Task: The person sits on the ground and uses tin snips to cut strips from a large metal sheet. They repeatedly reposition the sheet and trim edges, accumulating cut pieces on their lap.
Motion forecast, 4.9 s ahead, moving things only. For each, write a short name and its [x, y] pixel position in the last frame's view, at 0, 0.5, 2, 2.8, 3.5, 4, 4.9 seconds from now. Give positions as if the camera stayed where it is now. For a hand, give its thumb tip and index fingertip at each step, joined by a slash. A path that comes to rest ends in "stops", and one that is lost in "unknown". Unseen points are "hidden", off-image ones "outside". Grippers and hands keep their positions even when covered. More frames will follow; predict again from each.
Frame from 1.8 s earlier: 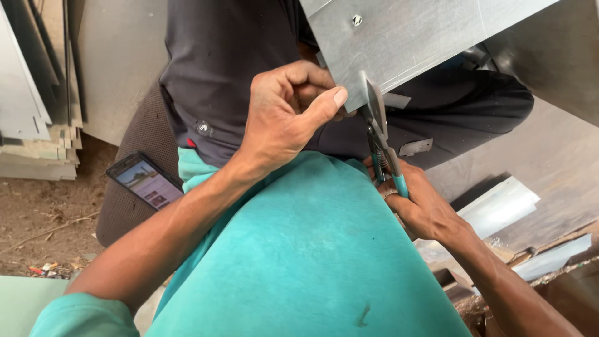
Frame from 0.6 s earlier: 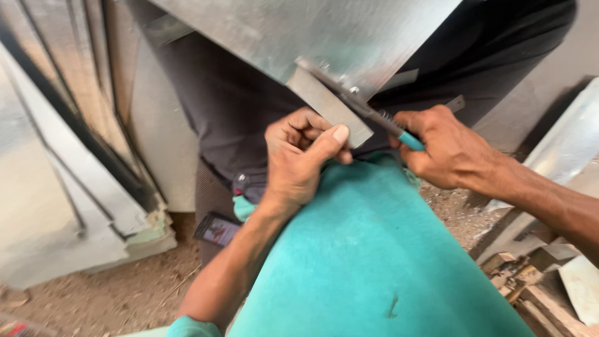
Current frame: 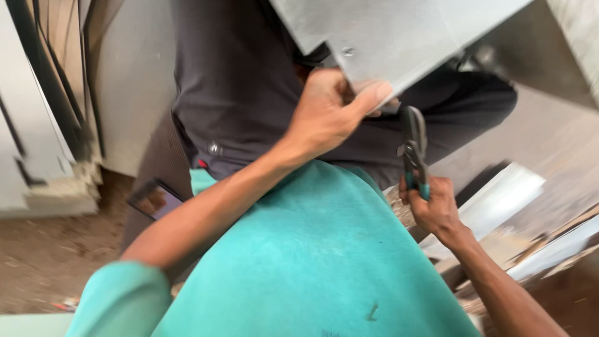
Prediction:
large metal sheet: [393, 37] outside [400, 81] [341, 56] [354, 80] [309, 31] [577, 66]
tin snips with teal handles: [414, 154] [354, 87] [398, 182] [380, 154] [381, 136] [363, 167] [427, 213]
left hand: [394, 96]/[380, 100] [250, 67]/[260, 48] [428, 150]/[423, 143] [350, 101]/[341, 103] [342, 108]/[343, 83] outside outside
right hand: [414, 192]/[404, 191] [398, 139]/[373, 121] [371, 214]/[361, 197] [380, 204]/[367, 179] [395, 181]/[382, 167] [371, 202]/[373, 198] [443, 189]/[438, 192]

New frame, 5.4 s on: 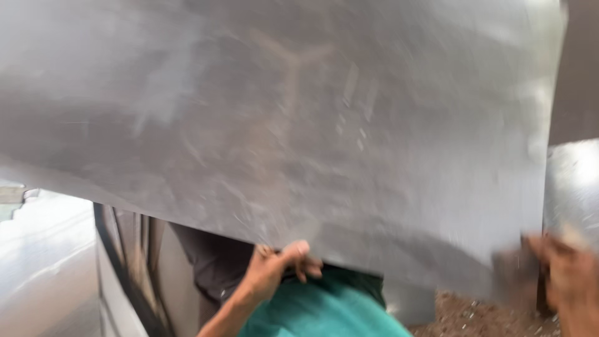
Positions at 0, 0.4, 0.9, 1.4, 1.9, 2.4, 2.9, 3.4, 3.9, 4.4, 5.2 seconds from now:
large metal sheet: [299, 122] [293, 163] [301, 169] [320, 174] [316, 179] [318, 180] [305, 104] [263, 165] [246, 212] [252, 212] [249, 224]
tin snips with teal handles: [382, 251] [382, 251] [382, 251] [382, 251] [382, 251] [382, 251] [390, 265] [395, 282] [392, 245] [407, 244] [354, 239]
small black scribing tool: hidden hidden [428, 241] [415, 220] [454, 244] [395, 232] hidden hidden hidden hidden hidden
left hand: [302, 244]/[307, 249] [268, 215]/[273, 230] [363, 203]/[410, 192] [359, 212]/[404, 197] [354, 213]/[402, 201] [364, 217]/[411, 197] [402, 263]/[395, 254] [279, 239]/[272, 233] [269, 256]/[261, 233] [283, 258]/[288, 252] [271, 261]/[270, 248]
right hand: [534, 237]/[536, 238] [444, 250]/[444, 236] [428, 250]/[431, 244] [426, 216]/[415, 214] [449, 245]/[452, 240] [396, 226]/[403, 220] [393, 264]/[400, 242] [392, 292]/[388, 281] [401, 300]/[398, 298] [405, 281]/[400, 276] [388, 266]/[386, 267]

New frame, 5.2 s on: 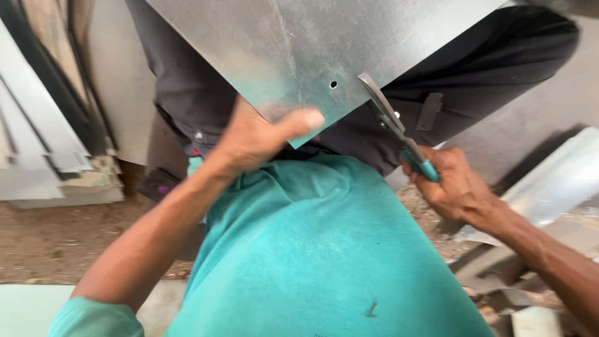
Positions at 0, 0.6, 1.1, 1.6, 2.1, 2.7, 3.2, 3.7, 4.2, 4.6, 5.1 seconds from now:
large metal sheet: [309, 47] [435, 1] [456, 7] outside outside outside outside outside outside [387, 26] [400, 22]
tin snips with teal handles: [398, 129] [424, 149] [416, 138] [443, 138] [470, 114] [432, 169] [461, 134] [449, 123] [429, 167] [397, 133] [395, 116]
left hand: [314, 120]/[314, 99] [473, 91]/[470, 79] [466, 94]/[461, 83] [458, 106]/[455, 97] [436, 111]/[432, 101] [468, 63]/[451, 53] [502, 87]/[499, 77] [480, 93]/[474, 83] [475, 87]/[472, 79] [351, 87]/[344, 33] [354, 94]/[348, 40]
right hand: [420, 178]/[412, 175] [385, 195]/[374, 158] [375, 174]/[371, 157] [409, 152]/[404, 131] [430, 154]/[424, 145] [379, 189]/[379, 182] [402, 167]/[403, 127] [393, 152]/[390, 137] [391, 210]/[384, 179] [415, 196]/[388, 154] [418, 165]/[414, 162]

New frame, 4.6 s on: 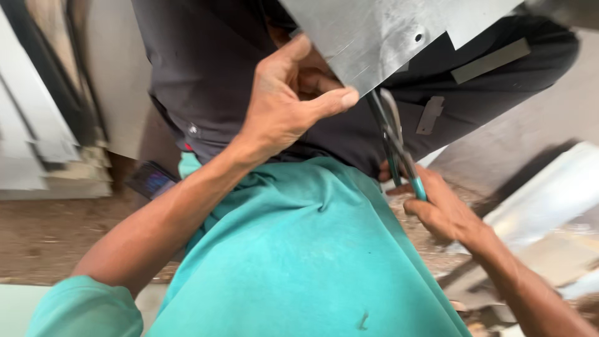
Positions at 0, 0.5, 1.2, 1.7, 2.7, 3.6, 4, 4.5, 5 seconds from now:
large metal sheet: [388, 33] [398, 29] [370, 9] outside [371, 4] outside outside outside outside
tin snips with teal handles: [395, 142] [396, 125] [390, 148] [411, 142] [423, 138] [403, 121] [403, 154] [394, 131] [405, 112]
left hand: [351, 91]/[345, 37] [354, 99]/[349, 44] [320, 76]/[330, 50] [471, 90]/[478, 88] [428, 62]/[423, 60] [452, 78]/[451, 74] [526, 88]/[513, 86] outside outside
right hand: [411, 206]/[385, 164] [415, 175]/[411, 172] [396, 202]/[381, 178] [380, 192]/[373, 174] [425, 199]/[411, 182] [360, 152]/[359, 147] [383, 188]/[391, 179] [370, 144]/[371, 144] [394, 157]/[391, 160]

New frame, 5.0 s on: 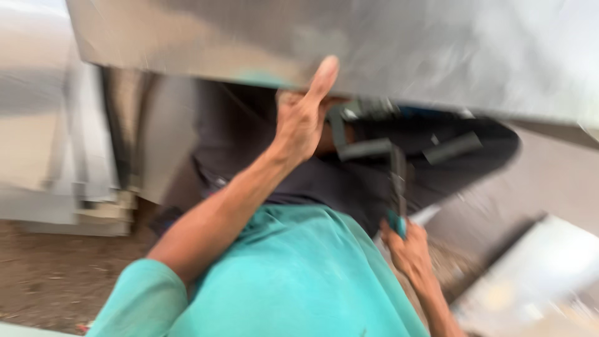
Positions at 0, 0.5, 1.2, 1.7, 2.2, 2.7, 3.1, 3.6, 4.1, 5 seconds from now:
large metal sheet: [346, 47] [361, 74] [286, 89] [292, 77] [272, 80] [325, 58] [366, 10] [312, 58] [346, 95] [342, 106]
tin snips with teal handles: [399, 192] [377, 147] [388, 182] [414, 177] [370, 235] [375, 230] stops
left hand: [328, 75]/[331, 72] [315, 95]/[328, 94] [393, 143]/[398, 131] [403, 119]/[410, 119] [425, 137]/[439, 115] [281, 96]/[283, 78] [157, 133]/[155, 114] [285, 145]/[275, 146] [378, 154]/[377, 157] [381, 157]/[375, 171]
right hand: [390, 232]/[387, 234] [396, 208]/[379, 187] [345, 225]/[342, 211] [408, 220]/[416, 218] [362, 270]/[372, 269] [499, 159]/[485, 149] [438, 166]/[427, 178] [454, 153]/[448, 161] [451, 176]/[459, 173] [458, 178]/[458, 165]

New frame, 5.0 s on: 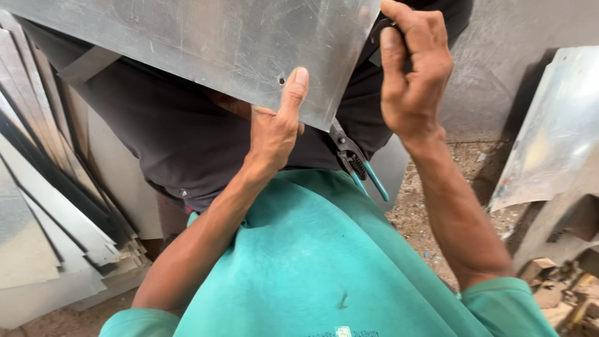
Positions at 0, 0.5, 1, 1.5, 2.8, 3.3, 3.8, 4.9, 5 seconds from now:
large metal sheet: [225, 42] [219, 37] [286, 32] [274, 38] [243, 46] [242, 53] [228, 47] [229, 20] [144, 55]
tin snips with teal handles: [354, 159] [363, 168] [370, 174] [379, 144] [321, 122] [332, 127] [288, 121] [361, 117] [319, 112]
left hand: [302, 75]/[310, 95] [298, 74]/[296, 64] [373, 72]/[372, 70] [372, 84]/[369, 76] [235, 115]/[239, 116] [236, 119]/[241, 124] [242, 132]/[249, 132] [237, 95]/[236, 132] [123, 116]/[146, 112]
right hand: [401, 50]/[394, 34] [352, 141]/[340, 133] [370, 193]/[371, 183] [373, 196]/[358, 172] [326, 169]/[329, 151] [342, 159]/[350, 158] [302, 157]/[298, 142] [381, 136]/[373, 135] [343, 137]/[330, 130]

